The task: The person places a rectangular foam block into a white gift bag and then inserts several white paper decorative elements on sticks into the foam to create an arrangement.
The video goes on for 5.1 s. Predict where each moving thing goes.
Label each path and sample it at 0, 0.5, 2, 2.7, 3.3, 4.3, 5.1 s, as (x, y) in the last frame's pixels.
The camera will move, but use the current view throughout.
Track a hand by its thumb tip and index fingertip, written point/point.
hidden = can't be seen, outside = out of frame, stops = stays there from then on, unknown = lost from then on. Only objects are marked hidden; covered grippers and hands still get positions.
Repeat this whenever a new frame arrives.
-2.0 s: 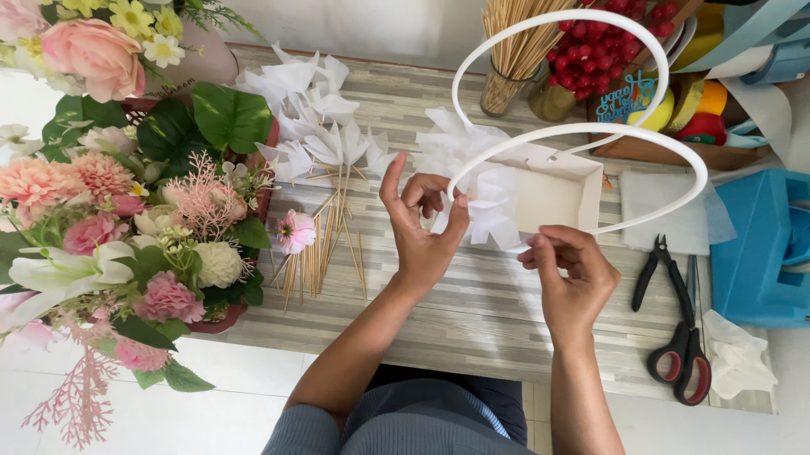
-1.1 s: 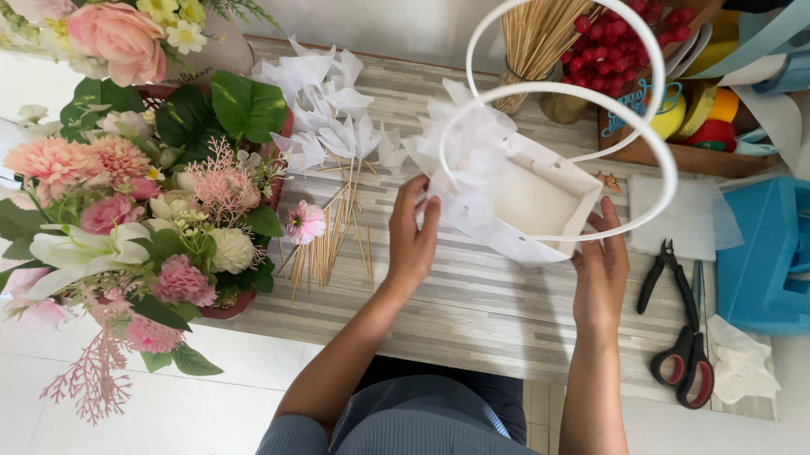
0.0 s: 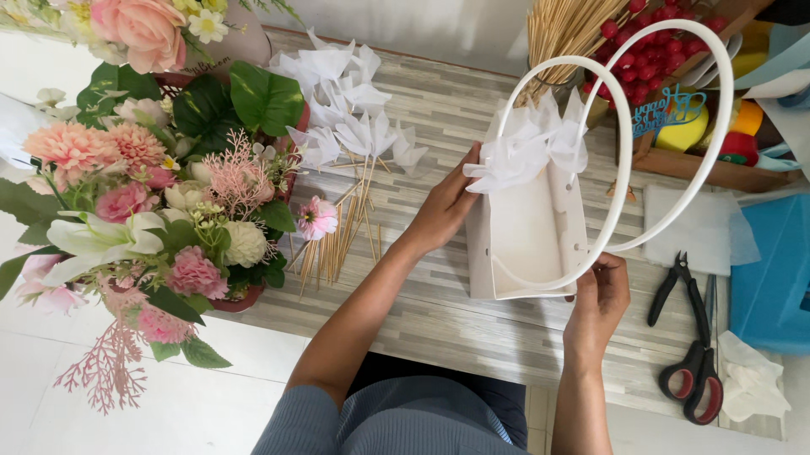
white paper tuft on a stick: (364, 134) (366, 135) (491, 202) (491, 203) (416, 188) (450, 176) (453, 158)
left hand: (477, 179)/(480, 145) (371, 175)/(363, 167) (463, 198)/(467, 191) (475, 204)/(479, 203) (451, 198)/(434, 177) (459, 192)/(460, 196) (466, 181)/(466, 177)
right hand: (585, 262)/(585, 258) (579, 262)/(581, 256) (517, 196)/(524, 188) (503, 198)/(498, 175) (611, 247)/(602, 234) (574, 196)/(586, 181) (572, 199)/(584, 187)

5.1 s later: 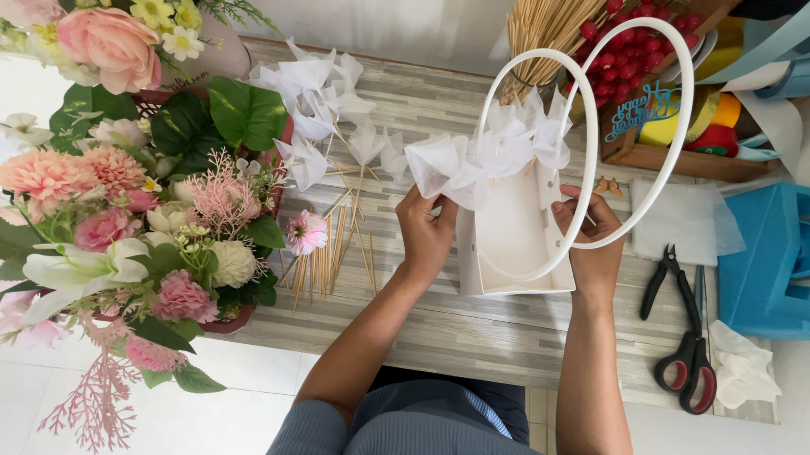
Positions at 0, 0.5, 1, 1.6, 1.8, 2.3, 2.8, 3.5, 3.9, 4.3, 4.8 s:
white gift bag with loop handles: (515, 225) (511, 223) (511, 221) (522, 217) (523, 213) (514, 214) (521, 215) (529, 211) (525, 213) (517, 215) (510, 215)
white paper tuft on a stick: (438, 167) (457, 173) (466, 178) (453, 180) (458, 178) (467, 171) (455, 174) (449, 182) stops
left hand: (452, 189)/(453, 186) (466, 192)/(463, 187) (478, 193)/(469, 185) (485, 188)/(466, 177) (479, 189)/(465, 177) (484, 187)/(473, 173) (482, 195)/(466, 159) (489, 196)/(471, 158) (487, 198)/(474, 163) (476, 211)/(457, 171) (458, 189)/(456, 199)

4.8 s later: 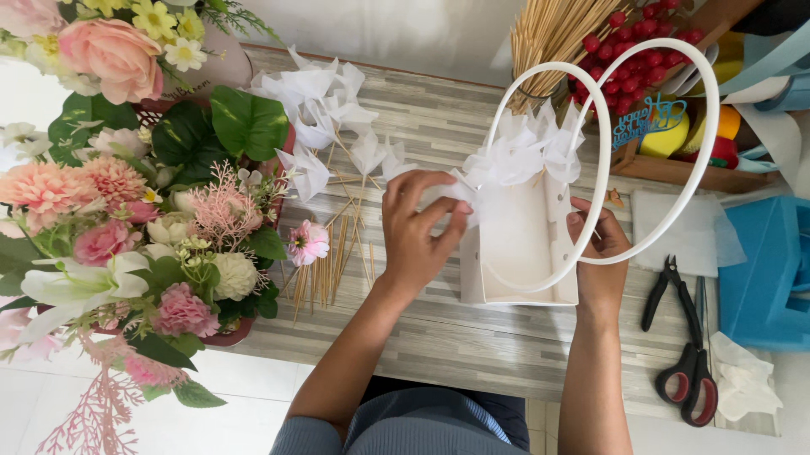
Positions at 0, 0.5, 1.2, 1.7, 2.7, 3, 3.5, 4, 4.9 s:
white gift bag with loop handles: (519, 234) (519, 233) (538, 243) (546, 247) (552, 200) stops
white paper tuft on a stick: (453, 200) (458, 201) (568, 249) stops
white paper tuft on a stick: (367, 153) (367, 153) (367, 153) (367, 153) (367, 153) (367, 153) (367, 153) (367, 153) (407, 178)
left hand: (465, 205)/(463, 214) (467, 181)/(460, 178) (460, 176)/(474, 171) (425, 195)/(464, 190) (507, 224)/(509, 229) (491, 230)/(520, 232) (497, 235)/(498, 245) (384, 209)/(398, 197) (405, 216)/(404, 207)
right hand: (576, 214)/(581, 201) (574, 211)/(579, 200) (569, 195)/(575, 183) (702, 267)/(684, 255) (635, 201)/(629, 200) (648, 215)/(664, 203) (533, 287)/(528, 266) (493, 272)/(498, 248) (468, 285)/(456, 273)

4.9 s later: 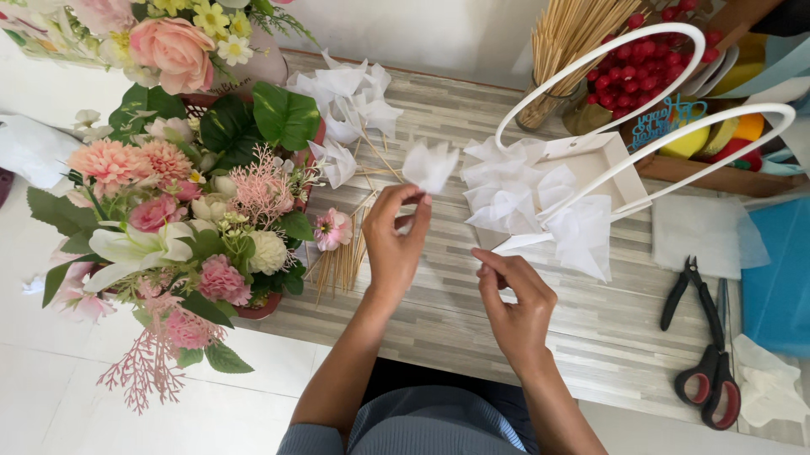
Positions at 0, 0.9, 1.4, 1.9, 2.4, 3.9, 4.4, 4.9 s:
white paper tuft on a stick: (429, 167) (489, 255) (497, 256) (499, 249) (516, 258) (523, 261) (541, 246) (534, 229)
left hand: (426, 199)/(426, 190) (471, 252)/(478, 248) (476, 248)/(481, 250) (477, 248)/(484, 247) (488, 253)/(489, 248) (487, 212)/(485, 213) (507, 254)/(516, 243) (525, 202)/(536, 191)
right hand: (485, 264)/(474, 252) (489, 252)/(486, 261) (490, 253)/(487, 255) (491, 254)/(485, 259) (485, 253)/(487, 253) (515, 231)/(523, 235) (533, 221)/(529, 231) (536, 222)/(537, 228)

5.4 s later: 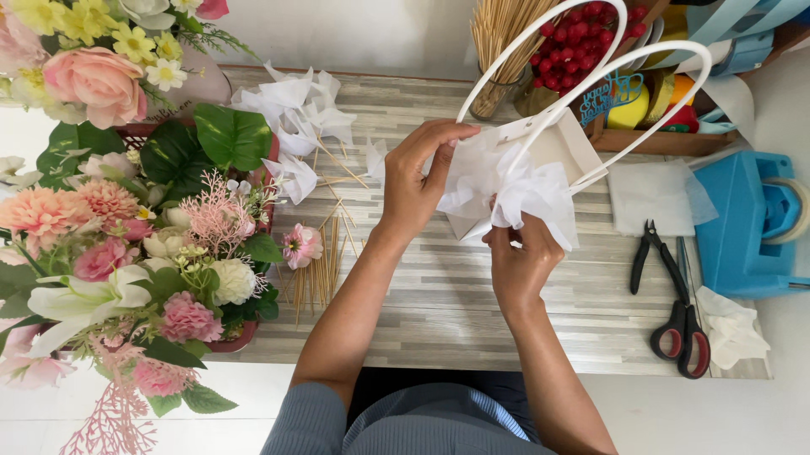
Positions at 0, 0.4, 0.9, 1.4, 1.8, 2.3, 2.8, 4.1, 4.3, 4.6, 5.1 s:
white paper tuft on a stick: (516, 202) (497, 202) (494, 199) (514, 218) (506, 212) (503, 210) (506, 215) (501, 208) (497, 202) (495, 204) (498, 197)
left hand: (452, 135)/(477, 130) (456, 136)/(480, 133) (450, 133)/(473, 133) (433, 118)/(454, 114) (435, 109)/(452, 105) (432, 108)/(449, 102) (475, 226)/(478, 229) (473, 200)/(468, 203) stops
right hand: (501, 206)/(497, 216) (498, 210)/(493, 204) (491, 212)/(496, 203) (512, 219)/(511, 229) (502, 217)/(501, 232) (503, 223)/(503, 235) (524, 232)/(532, 225) (517, 220)/(515, 220) (501, 207)/(499, 213) (493, 204)/(497, 226) (493, 205)/(504, 229)

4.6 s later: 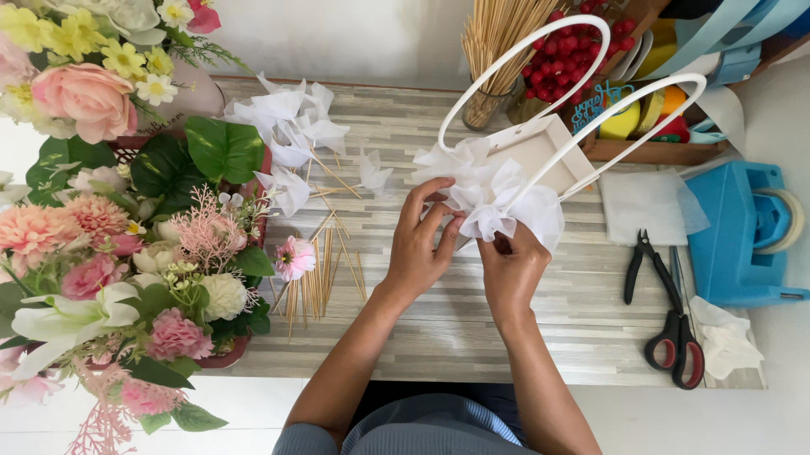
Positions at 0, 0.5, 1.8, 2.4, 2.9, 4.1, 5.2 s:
white gift bag with loop handles: (521, 168) (526, 168) (532, 168) (532, 168) (532, 168) (537, 172) (525, 171)
white paper tuft on a stick: (539, 212) (539, 212) (539, 212) (539, 212) (539, 212) (537, 209) (523, 226)
white paper tuft on a stick: (487, 220) (491, 213) (495, 225) (505, 226) stops
left hand: (460, 216)/(460, 217) (462, 214)/(459, 215) (479, 214)/(461, 217) (505, 244)/(502, 239) (491, 234)/(485, 228) (479, 215)/(490, 204) (457, 218)/(480, 202)
right hand: (485, 219)/(490, 241) (485, 221)/(495, 246) (522, 240)/(511, 245) (521, 247)/(508, 245) (542, 207)/(536, 178) (520, 235)/(518, 231) (551, 185)/(515, 178)

